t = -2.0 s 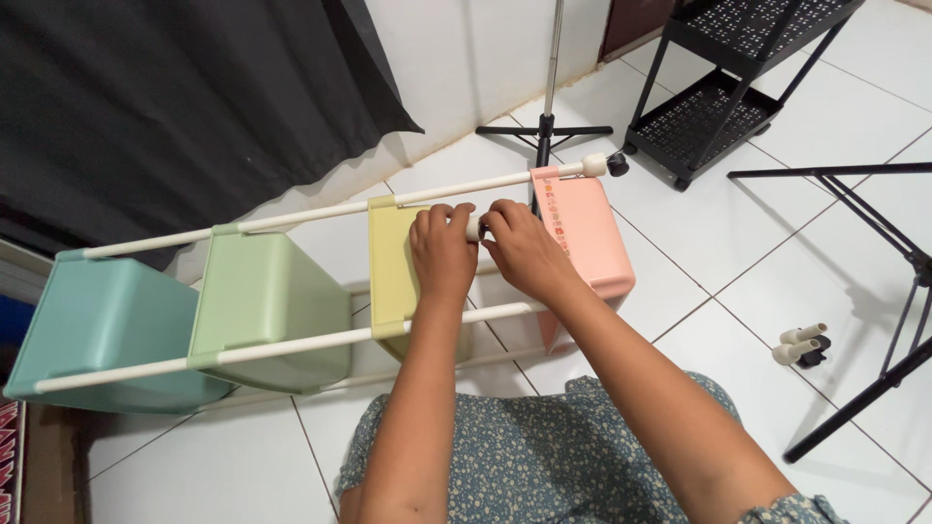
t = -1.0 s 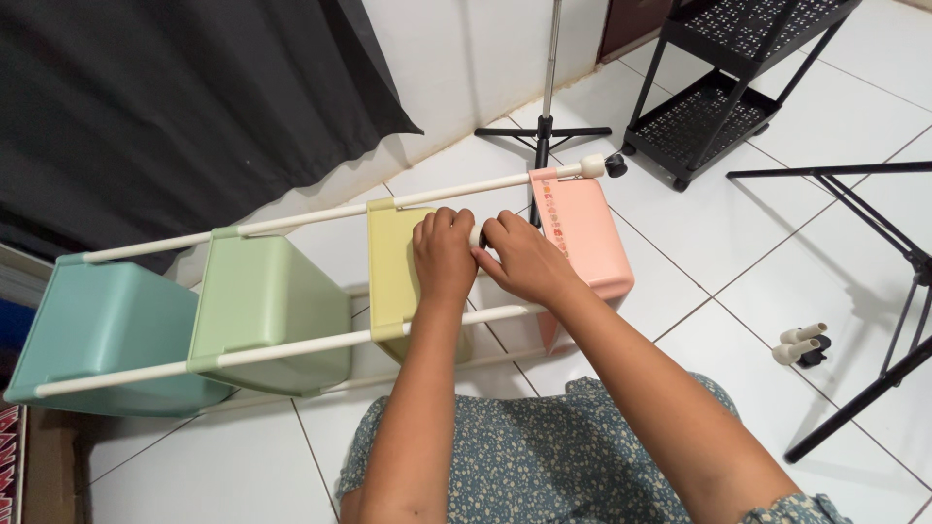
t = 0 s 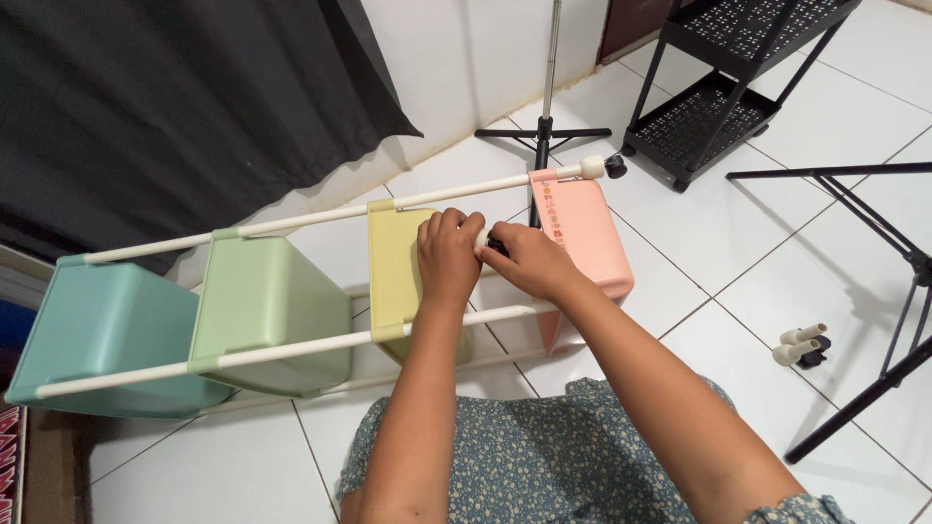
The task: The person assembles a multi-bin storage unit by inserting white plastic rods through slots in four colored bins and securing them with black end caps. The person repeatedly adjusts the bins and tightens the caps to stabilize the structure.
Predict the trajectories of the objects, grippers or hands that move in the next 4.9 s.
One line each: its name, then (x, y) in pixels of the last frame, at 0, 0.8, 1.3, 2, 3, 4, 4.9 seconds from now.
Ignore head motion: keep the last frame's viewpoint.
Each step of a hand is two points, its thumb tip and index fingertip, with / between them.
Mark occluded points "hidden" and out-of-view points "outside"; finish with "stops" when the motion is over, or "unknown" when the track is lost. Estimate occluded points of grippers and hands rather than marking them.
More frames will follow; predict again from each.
right hand: (478, 252)/(499, 252) (484, 249)/(493, 232) (494, 255)/(491, 237) (478, 253)/(493, 242) (478, 249)/(499, 248) (480, 249)/(503, 251) (476, 248)/(496, 242)

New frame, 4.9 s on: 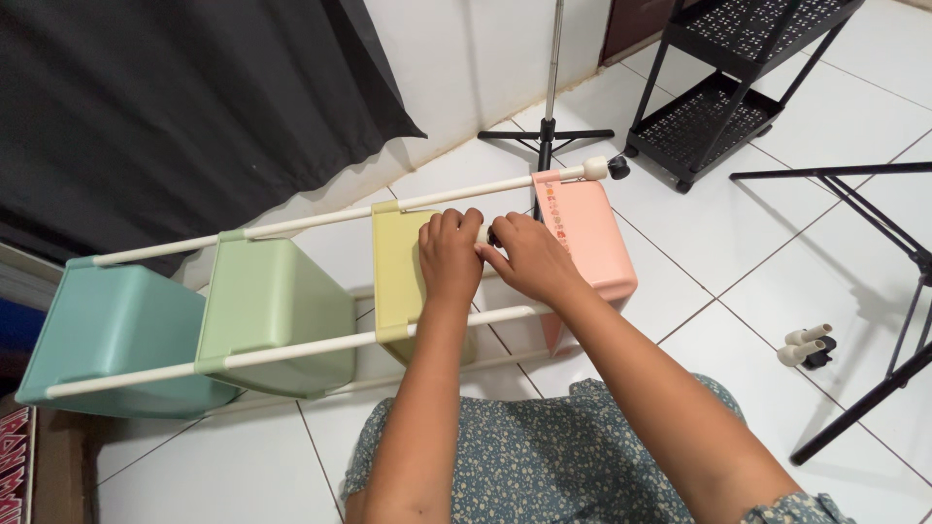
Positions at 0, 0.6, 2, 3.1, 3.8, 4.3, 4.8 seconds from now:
left hand: (475, 239)/(478, 224) (478, 244)/(478, 222) (480, 242)/(477, 206) (486, 239)/(478, 226) stops
right hand: (479, 249)/(499, 242) (492, 238)/(497, 233) (493, 242)/(492, 230) (492, 240)/(492, 234) (497, 241)/(503, 240) (502, 238)/(508, 249) (503, 233)/(509, 251)

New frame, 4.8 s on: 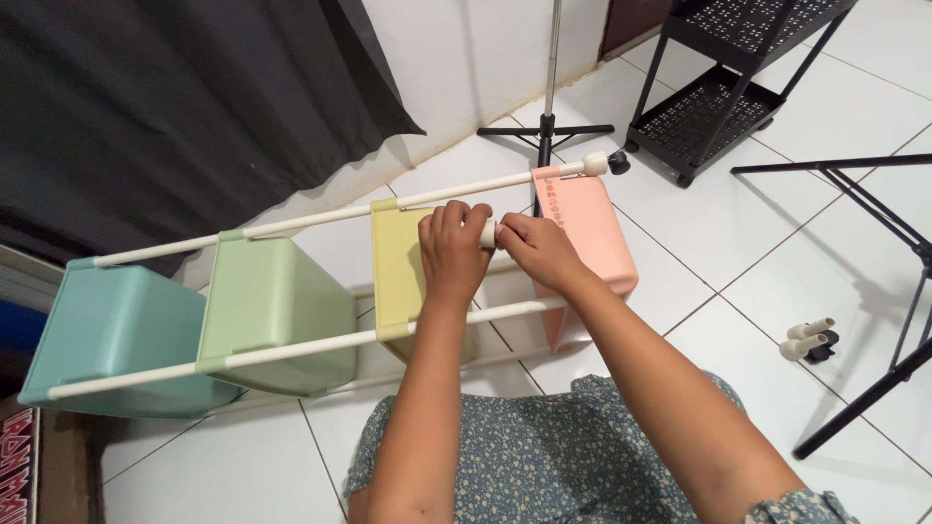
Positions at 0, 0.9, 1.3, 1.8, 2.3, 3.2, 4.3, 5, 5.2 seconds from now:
left hand: (491, 234)/(488, 213) (492, 233)/(486, 215) (490, 238)/(486, 216) (490, 238)/(488, 217) (489, 236)/(490, 215) (487, 239)/(484, 218) (486, 237)/(479, 216) (493, 230)/(478, 210) (496, 222)/(471, 203)
right hand: (501, 229)/(508, 247) (494, 228)/(503, 225) (497, 227)/(502, 227) (498, 226)/(504, 231) (498, 225)/(507, 234) (498, 226)/(504, 224) (493, 231)/(497, 219) (497, 223)/(501, 216) (500, 218)/(508, 212)

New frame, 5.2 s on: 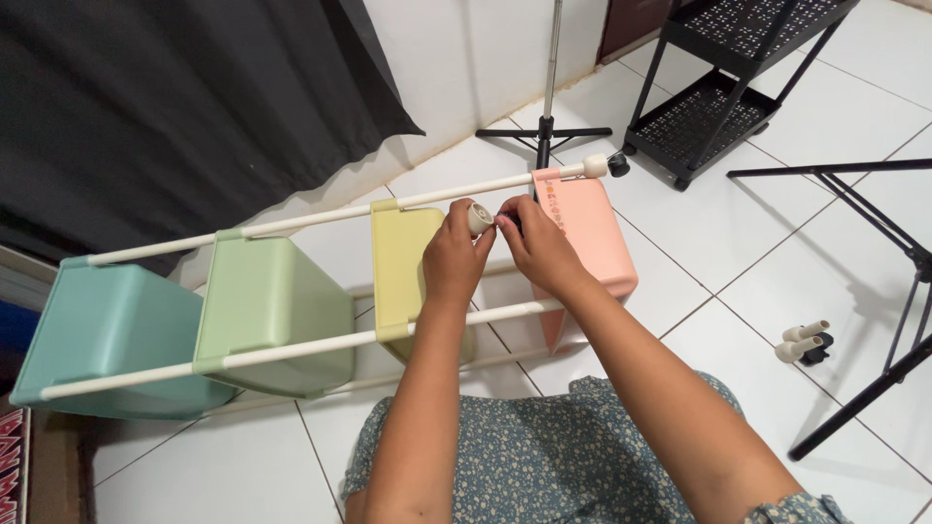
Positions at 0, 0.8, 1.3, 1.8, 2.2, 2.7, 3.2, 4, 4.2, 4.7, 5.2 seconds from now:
white plastic caster socket leg: (478, 218) (472, 217) (504, 193) (712, 221) (772, 297) hidden hidden hidden hidden (774, 329) (774, 329)
black caster wheel: (510, 220) (513, 213) (554, 202) (750, 251) (816, 344) hidden hidden (807, 369) stops
left hand: (494, 224)/(470, 205) (493, 214)/(465, 201) (523, 188)/(496, 179) (708, 239)/(694, 198) (769, 300)/(759, 286) (751, 328)/(753, 318) (745, 333)/(750, 315) (729, 317)/(734, 299) (727, 285)/(727, 259) (591, 225)/(587, 202) (533, 225)/(531, 209)
right hand: (499, 220)/(507, 214) (510, 218)/(505, 199) (548, 197)/(547, 175) (751, 250)/(759, 226) (799, 337)/(806, 337) (753, 373)/(775, 351) (750, 379)/(783, 355) (751, 334)/(782, 314) (752, 284)/(769, 268) (595, 235)/(604, 205) (540, 289)/(570, 234)

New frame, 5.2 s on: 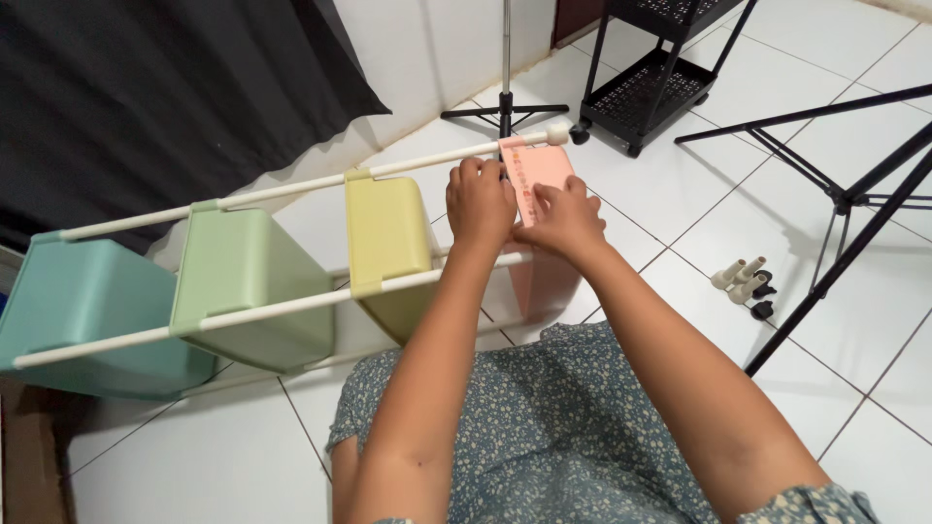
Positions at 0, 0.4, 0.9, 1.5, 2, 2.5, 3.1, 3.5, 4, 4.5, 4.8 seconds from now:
left hand: (503, 184)/(501, 169) (517, 166)/(502, 151) (523, 161)/(499, 159) (514, 160)/(500, 164) stops
right hand: (513, 243)/(539, 192) (522, 266)/(542, 210) (552, 181)/(562, 168) (522, 164)/(549, 163) (522, 163)/(546, 164) (522, 166)/(548, 156) (521, 163)/(542, 164) stops

